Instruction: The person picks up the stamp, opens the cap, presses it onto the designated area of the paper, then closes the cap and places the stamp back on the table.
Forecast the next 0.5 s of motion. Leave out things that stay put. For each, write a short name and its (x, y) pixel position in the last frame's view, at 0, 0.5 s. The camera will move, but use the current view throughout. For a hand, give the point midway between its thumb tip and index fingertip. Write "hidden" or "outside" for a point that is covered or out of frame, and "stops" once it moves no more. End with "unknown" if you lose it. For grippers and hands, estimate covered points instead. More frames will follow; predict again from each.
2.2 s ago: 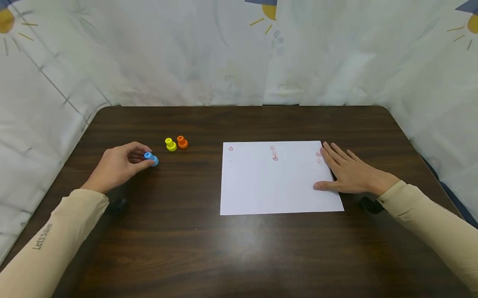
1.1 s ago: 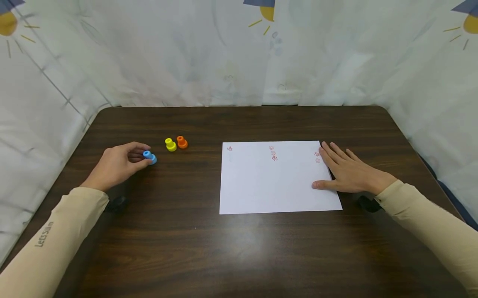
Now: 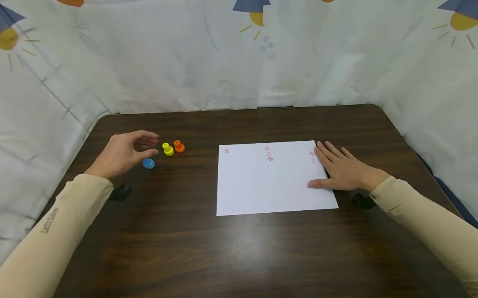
left hand: (147, 145) (159, 142)

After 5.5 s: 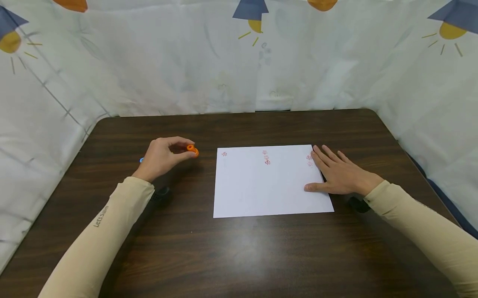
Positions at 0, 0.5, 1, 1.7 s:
left hand: (185, 151) (187, 150) (193, 144) unknown

